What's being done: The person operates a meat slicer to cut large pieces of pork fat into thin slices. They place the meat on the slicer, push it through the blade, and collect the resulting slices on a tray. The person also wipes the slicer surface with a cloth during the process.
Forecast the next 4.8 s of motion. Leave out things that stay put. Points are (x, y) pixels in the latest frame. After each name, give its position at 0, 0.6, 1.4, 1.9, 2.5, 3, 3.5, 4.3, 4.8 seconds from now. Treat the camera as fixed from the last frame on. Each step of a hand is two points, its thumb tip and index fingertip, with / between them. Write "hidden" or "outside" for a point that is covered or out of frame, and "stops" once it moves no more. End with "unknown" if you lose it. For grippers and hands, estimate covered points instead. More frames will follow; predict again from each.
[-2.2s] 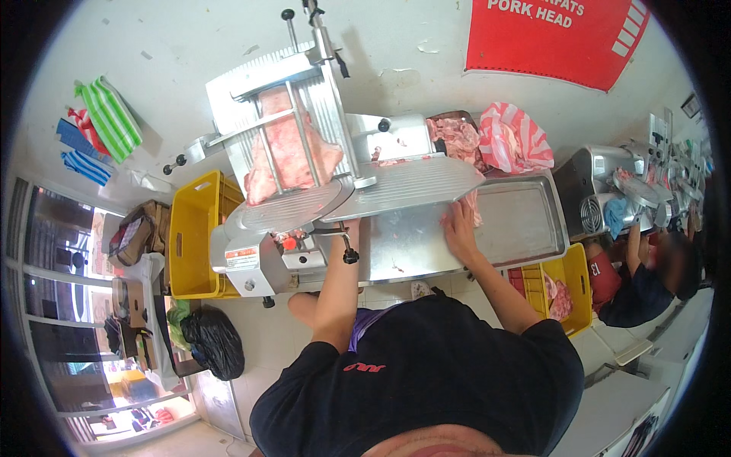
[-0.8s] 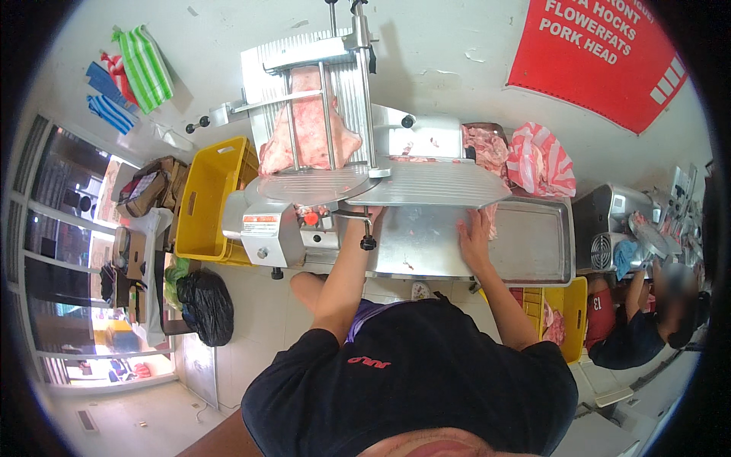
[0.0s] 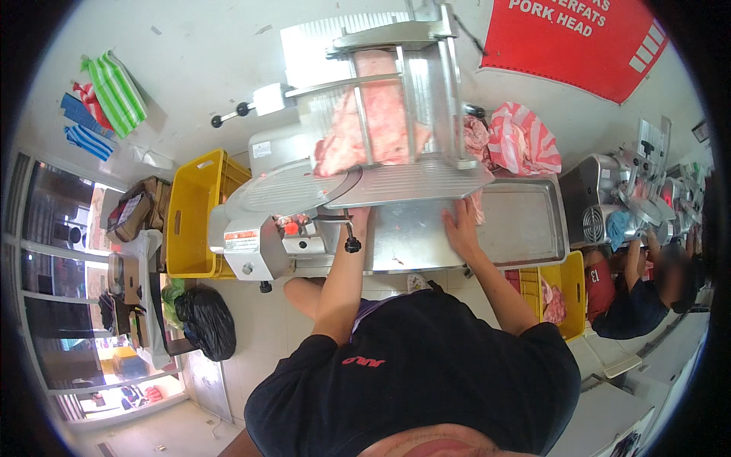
small pork fat scrap: hidden hidden hidden hidden hidden hidden (422, 214) (607, 147) (499, 218)
right hand: (445, 213)/(455, 196) (446, 214)/(455, 198) (446, 211)/(456, 197) (461, 208)/(471, 194) (462, 206)/(465, 196) (459, 208)/(462, 198) (430, 200)/(422, 200) (615, 147)/(615, 141) (490, 217)/(492, 217)

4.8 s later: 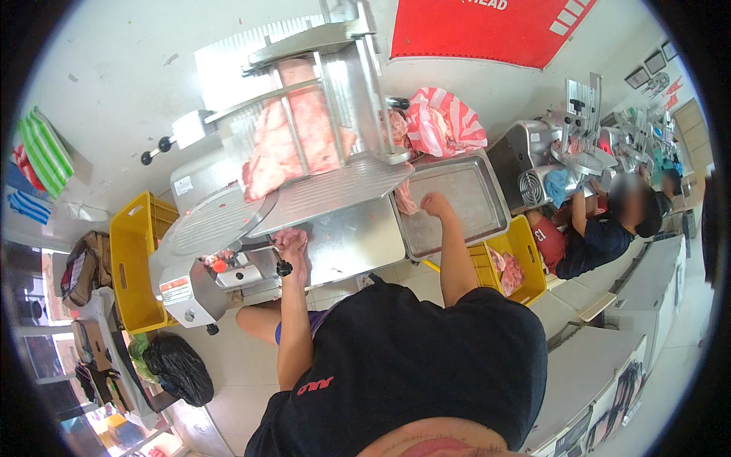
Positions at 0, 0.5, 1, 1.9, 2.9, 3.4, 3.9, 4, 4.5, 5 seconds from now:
ribbed steel slicer carriage: (288, 103) (288, 103) (288, 103) (203, 138) (247, 116) (195, 137) (300, 93) (285, 97) (200, 131) (281, 99)
side clamp rod with black knob: (188, 130) (188, 130) (188, 130) (119, 185) (151, 154) (114, 183) (205, 117) (190, 125) (116, 179) (187, 127)
small pork fat scrap: (429, 202) (431, 127) hidden hidden hidden hidden hidden hidden hidden hidden
left hand: (301, 235)/(290, 230) (300, 260)/(288, 253) (307, 278)/(301, 270) (103, 166)/(116, 174) (132, 138)/(147, 155) (104, 165)/(117, 177) (173, 109)/(193, 122) (161, 118)/(179, 128) (105, 166)/(113, 178) (158, 122)/(176, 128)
right hand: (420, 204)/(423, 204) (427, 140)/(435, 128) (397, 196)/(394, 188) (386, 215)/(378, 211) (387, 215)/(381, 213) (381, 218)/(375, 213) stops

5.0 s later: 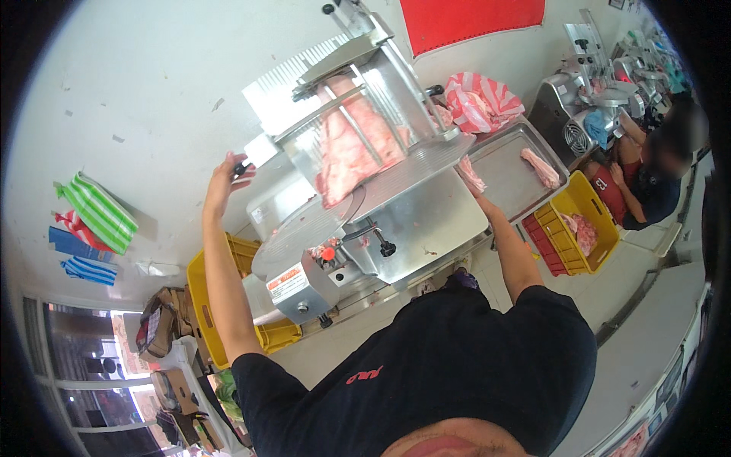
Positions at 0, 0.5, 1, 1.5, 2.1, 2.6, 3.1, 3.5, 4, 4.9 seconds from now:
large slab of pork fat: (354, 144) (354, 144) (354, 144) (354, 144) (354, 143) (356, 136) (373, 132) stops
steel meat press clamp: (337, 64) (337, 64) (332, 71) (313, 57) (304, 66) (308, 65) (302, 60) (297, 64) (300, 64) (302, 63)
side clamp rod with black knob: (260, 151) (263, 152) (242, 171) (227, 177) stops
left hand: (228, 153)/(246, 158) (257, 181)/(250, 168) (219, 193)/(218, 186) (209, 206)/(205, 173) (345, 143)/(323, 130) (360, 126)/(346, 118) (364, 116)/(355, 107) (360, 139)/(344, 116) (365, 156)/(337, 107) (208, 151)/(196, 142)
right hand: (456, 204)/(449, 195) (400, 29)/(392, 10) (334, 16)/(340, 10) outside (310, 18)/(313, 17) (313, 12)/(316, 13) (306, 9)/(310, 7) (301, 14)/(305, 14) (301, 12)/(307, 9) (306, 10)/(309, 11)

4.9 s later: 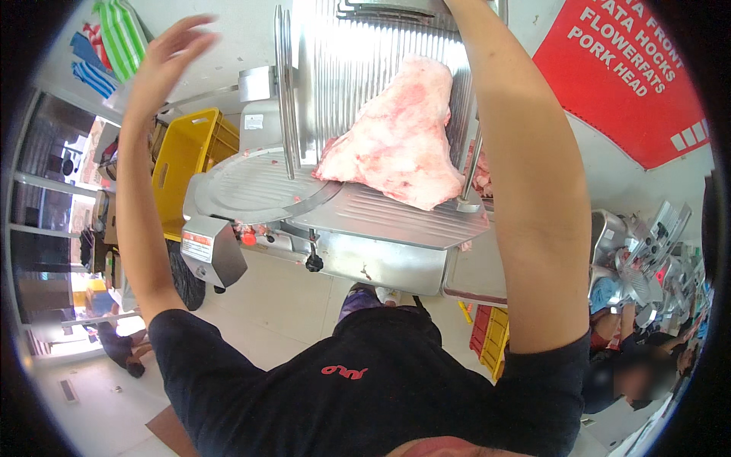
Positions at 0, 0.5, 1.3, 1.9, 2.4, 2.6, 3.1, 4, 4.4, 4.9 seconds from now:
ribbed steel slicer carriage: (380, 101) (384, 99) (380, 96) (402, 101) (396, 93) (395, 94) (394, 94) (390, 79) (318, 77) (311, 81)
steel meat press clamp: (391, 8) (406, 14) (413, 41) stops
side clamp rod with black knob: (208, 94) (226, 88) (231, 87) (243, 81) (238, 81) (238, 82) (236, 81) (234, 77) (189, 88) (185, 93)
left hand: (211, 52)/(212, 31) (184, 59)/(209, 59) (210, 74)/(202, 101) (217, 76)/(217, 81) (218, 73)/(217, 79) (217, 73)/(216, 79) (216, 73)/(217, 80) (212, 66)/(213, 77) (171, 85)/(174, 97) (172, 86)/(169, 104)
right hand: outside outside outside (526, 219)/(532, 209) (444, 245)/(444, 234) (444, 244)/(447, 232) (448, 239)/(448, 228) (438, 227)/(442, 216) (456, 235)/(459, 224) (452, 244)/(461, 233)

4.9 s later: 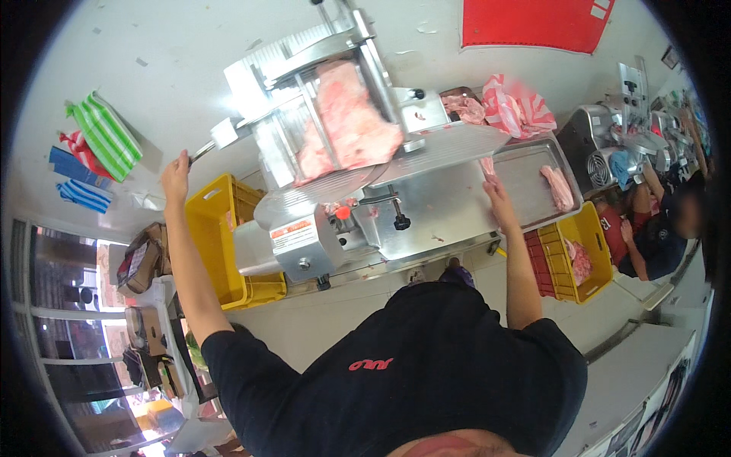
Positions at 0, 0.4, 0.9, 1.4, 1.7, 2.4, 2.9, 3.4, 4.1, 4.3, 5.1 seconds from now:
ribbed steel slicer carriage: (313, 103) (390, 82) (289, 113) (354, 76) (382, 75) (278, 115) (395, 80) (293, 116) (398, 80) (370, 89) (327, 94)
side clamp rod with black knob: (203, 150) (268, 107) (187, 159) (232, 123) (256, 110) (176, 171) (271, 106) (186, 165) (277, 104) (246, 121) (208, 143)
left hand: (185, 151)/(185, 172) (245, 107)/(233, 139) (171, 167)/(171, 172) (216, 126)/(212, 134) (238, 113)/(229, 131) (168, 170)/(166, 179) (251, 109)/(240, 125) (174, 167)/(171, 173) (253, 109)/(243, 126) (228, 125)/(220, 136) (194, 147)/(193, 153)

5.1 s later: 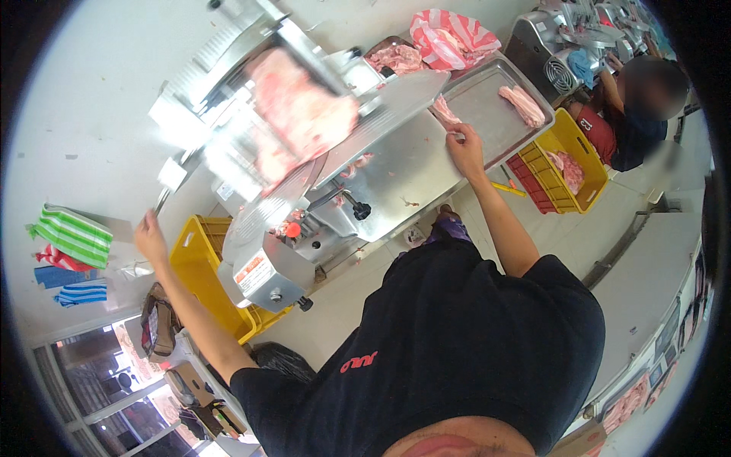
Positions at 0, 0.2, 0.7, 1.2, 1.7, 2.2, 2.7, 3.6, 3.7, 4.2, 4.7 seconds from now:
ribbed steel slicer carriage: (252, 101) (304, 62) (241, 121) (238, 118) (288, 80) (229, 135) (310, 66) (226, 138) (242, 121) (283, 77) (218, 145)
side clamp rod with black knob: (161, 199) (194, 144) (156, 212) (155, 214) (183, 163) (149, 227) (199, 143) (152, 231) (160, 211) (181, 166) (153, 232)
left hand: (149, 210)/(152, 215) (175, 161)/(174, 172) (145, 223)/(148, 229) (145, 225)/(148, 230) (162, 176)/(169, 201) (125, 232)/(145, 249) (147, 172)/(169, 173) (129, 225)/(150, 231) (132, 213)/(154, 217) (154, 170)/(174, 167) (136, 224)/(147, 229)

